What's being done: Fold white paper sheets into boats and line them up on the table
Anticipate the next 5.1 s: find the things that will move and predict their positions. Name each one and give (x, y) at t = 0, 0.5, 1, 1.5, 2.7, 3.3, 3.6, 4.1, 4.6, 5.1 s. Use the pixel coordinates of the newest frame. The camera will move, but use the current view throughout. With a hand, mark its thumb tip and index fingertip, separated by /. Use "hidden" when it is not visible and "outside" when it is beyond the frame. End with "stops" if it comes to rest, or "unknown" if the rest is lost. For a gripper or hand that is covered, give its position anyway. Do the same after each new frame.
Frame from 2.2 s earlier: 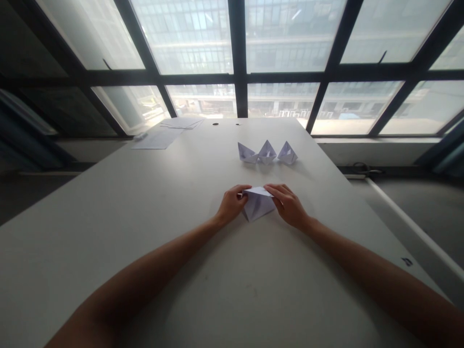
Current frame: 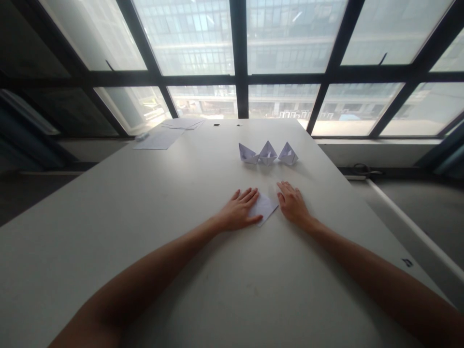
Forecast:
right hand: (278, 194)/(275, 184) (265, 211)/(258, 194) unknown

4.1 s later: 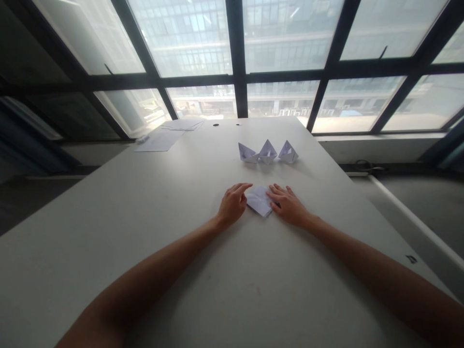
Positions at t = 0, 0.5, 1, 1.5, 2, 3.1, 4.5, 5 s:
left hand: (243, 197)/(253, 185) (251, 203)/(257, 195) (254, 197)/(254, 202) (251, 197)/(252, 193) (261, 209)/(266, 194) (261, 207)/(252, 188) (258, 205)/(265, 196) (247, 198)/(252, 189)
right hand: (272, 203)/(264, 193) (283, 199)/(270, 194) (274, 195)/(274, 201) (276, 196)/(275, 195) (267, 207)/(260, 193) (273, 203)/(264, 197) (268, 205)/(259, 200) (270, 201)/(267, 203)

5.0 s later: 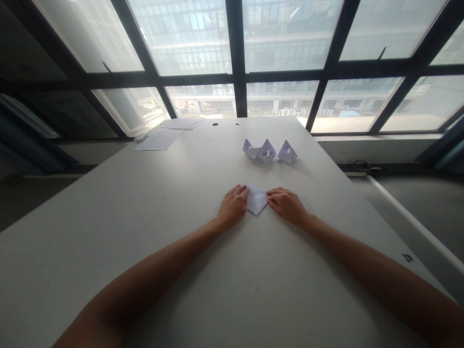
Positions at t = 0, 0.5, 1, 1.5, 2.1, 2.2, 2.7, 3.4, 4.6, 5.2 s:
left hand: (246, 197)/(251, 189) (258, 208)/(260, 196) (260, 212)/(259, 192) (252, 195)/(251, 191) (250, 198)/(255, 200) (250, 200)/(255, 201) (248, 195)/(249, 193) (254, 210)/(257, 193) (256, 202)/(258, 193) (250, 195)/(257, 188)
right hand: (269, 201)/(266, 203) (268, 202)/(269, 194) (268, 206)/(275, 198) (270, 197)/(272, 196) (274, 198)/(268, 199) (273, 199)/(268, 200) (258, 196)/(257, 192) (255, 207)/(255, 192) (260, 201)/(257, 195) (264, 195)/(257, 188)

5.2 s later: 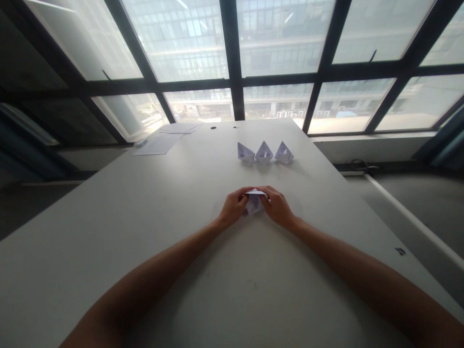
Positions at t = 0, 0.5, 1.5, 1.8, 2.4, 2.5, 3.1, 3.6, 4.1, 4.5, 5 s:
white folded paper boat: (254, 198) (254, 199) (257, 202) (256, 197) (256, 208) (257, 208) (257, 209) (254, 196) (253, 189) (243, 188) (250, 197)
left hand: (248, 196)/(254, 189) (252, 194)/(254, 185) (262, 209)/(260, 203) (261, 204)/(258, 202) (259, 200)/(254, 210) (258, 199)/(255, 209) (257, 197)/(252, 207) (243, 185)/(246, 189) (236, 183)/(234, 184) (242, 186)/(241, 184) (254, 198)/(255, 194)
right hand: (262, 196)/(254, 189) (255, 208)/(250, 188) (260, 191)/(263, 200) (256, 197)/(260, 200) (256, 197)/(261, 205) (256, 196)/(260, 206) (257, 195)/(264, 205) (267, 185)/(271, 197) (273, 181)/(271, 190) (257, 197)/(258, 200) (254, 201)/(265, 209)

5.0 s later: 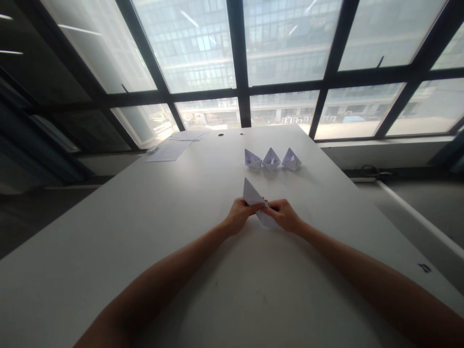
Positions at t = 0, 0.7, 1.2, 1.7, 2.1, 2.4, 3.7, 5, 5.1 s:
white folded paper boat: (259, 204) (262, 216) (256, 196) (251, 194) (250, 202) (253, 205) (258, 193) (264, 208) (264, 209)
left hand: (263, 205)/(263, 201) (240, 184)/(242, 185) (258, 197)/(266, 199) (258, 199)/(262, 198) (245, 188)/(247, 188) (237, 183)/(241, 185) (255, 197)/(258, 191) (262, 205)/(263, 208) (262, 205)/(264, 206)
right hand: (262, 208)/(273, 216) (263, 217)/(272, 223) (259, 212)/(262, 218) (259, 209)/(262, 218) (263, 216)/(265, 224) (266, 217)/(268, 224) (259, 216)/(263, 217) (273, 203)/(279, 206) (274, 204)/(279, 205)

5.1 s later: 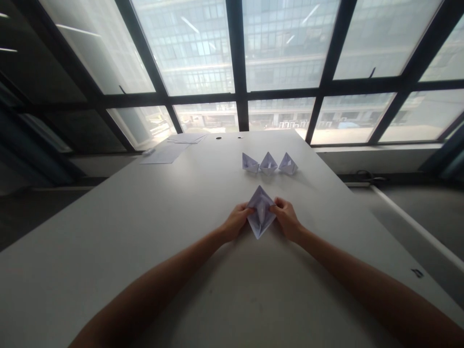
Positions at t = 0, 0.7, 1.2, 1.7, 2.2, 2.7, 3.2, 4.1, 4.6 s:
white folded paper boat: (260, 213) (261, 213) (264, 209) (265, 209) (266, 209) (262, 208) (299, 166) (307, 162) (310, 162)
left hand: (258, 210)/(261, 210) (257, 212)/(261, 209) (252, 211)/(255, 199) (248, 204)/(251, 198) (253, 204)/(253, 208) (248, 199)/(251, 205) stops
right hand: (270, 208)/(275, 209) (269, 208)/(267, 199) (273, 207)/(274, 195) (278, 199)/(278, 206) (284, 196)/(280, 206) (266, 208)/(269, 216) (305, 168)/(308, 175) (316, 160)/(316, 164) unknown

